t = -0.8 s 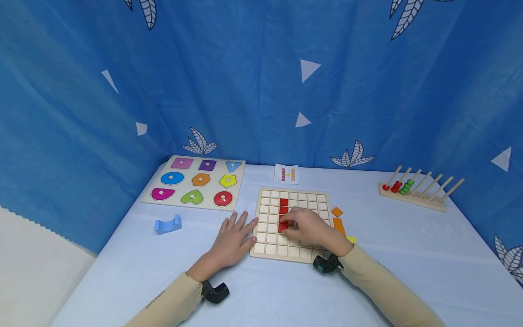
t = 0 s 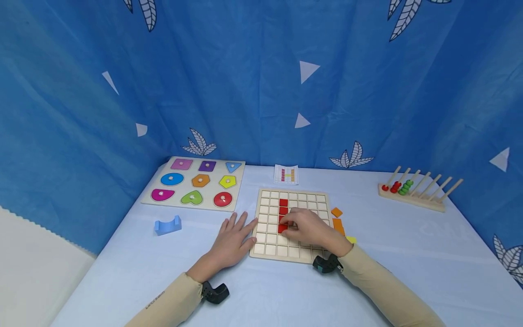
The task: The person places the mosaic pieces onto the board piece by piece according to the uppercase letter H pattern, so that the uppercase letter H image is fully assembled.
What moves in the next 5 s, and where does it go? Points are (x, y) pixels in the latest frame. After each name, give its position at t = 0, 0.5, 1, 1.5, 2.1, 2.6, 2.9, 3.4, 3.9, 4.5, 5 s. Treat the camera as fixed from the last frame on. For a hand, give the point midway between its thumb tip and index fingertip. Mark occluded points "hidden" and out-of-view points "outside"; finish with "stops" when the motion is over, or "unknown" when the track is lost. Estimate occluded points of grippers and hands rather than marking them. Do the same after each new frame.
right hand: (281, 232) (282, 232) (296, 229) (332, 234) (353, 247) (355, 255) (352, 255) (351, 257) (352, 257) stops

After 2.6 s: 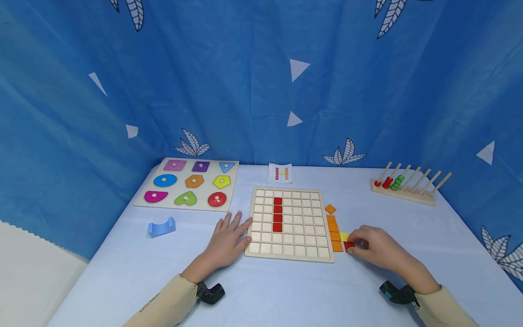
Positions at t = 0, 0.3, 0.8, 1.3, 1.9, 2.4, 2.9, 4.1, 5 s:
red square tile: (349, 246) (348, 245) (347, 245) (347, 246) (350, 250) (350, 250) (350, 249) (339, 241) (292, 234)
right hand: (348, 251) (345, 251) (345, 253) (346, 253) (348, 257) (348, 256) (347, 255) (336, 246) (289, 240)

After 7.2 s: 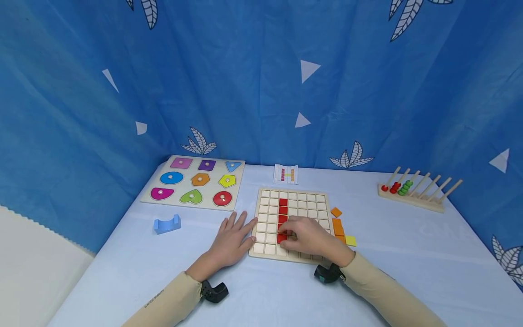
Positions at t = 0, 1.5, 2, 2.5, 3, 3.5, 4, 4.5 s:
right hand: (279, 242) (306, 232) (327, 231) (340, 233) (347, 236) (348, 238) (350, 244) (349, 244)

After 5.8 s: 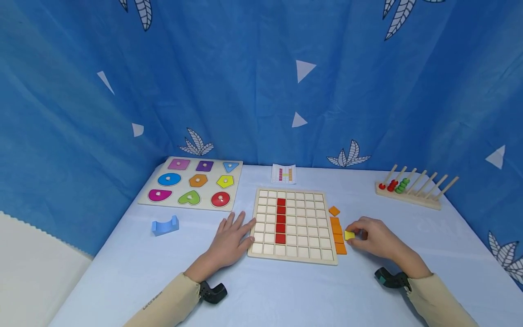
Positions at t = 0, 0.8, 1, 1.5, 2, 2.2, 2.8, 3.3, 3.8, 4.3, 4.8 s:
yellow square tile: (350, 235) (349, 234) (349, 232) (329, 221) (301, 217) (294, 217) stops
right hand: (349, 240) (348, 240) (347, 237) (328, 226) (299, 222) (293, 221) (290, 222) (290, 222) (306, 222) (321, 228) (317, 229)

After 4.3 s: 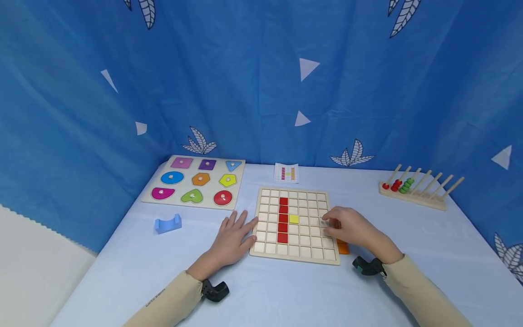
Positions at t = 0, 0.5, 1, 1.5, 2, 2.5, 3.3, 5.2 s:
right hand: (323, 228) (320, 229) (332, 231) (340, 232) (340, 233) (339, 230) (341, 235) (339, 235)

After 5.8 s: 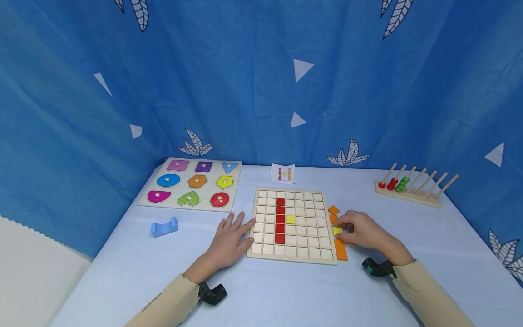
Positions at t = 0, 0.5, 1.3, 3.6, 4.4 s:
yellow square tile: (337, 231) (337, 226) (311, 217) (301, 220) (301, 220)
right hand: (336, 235) (334, 230) (308, 222) (301, 223) (333, 227)

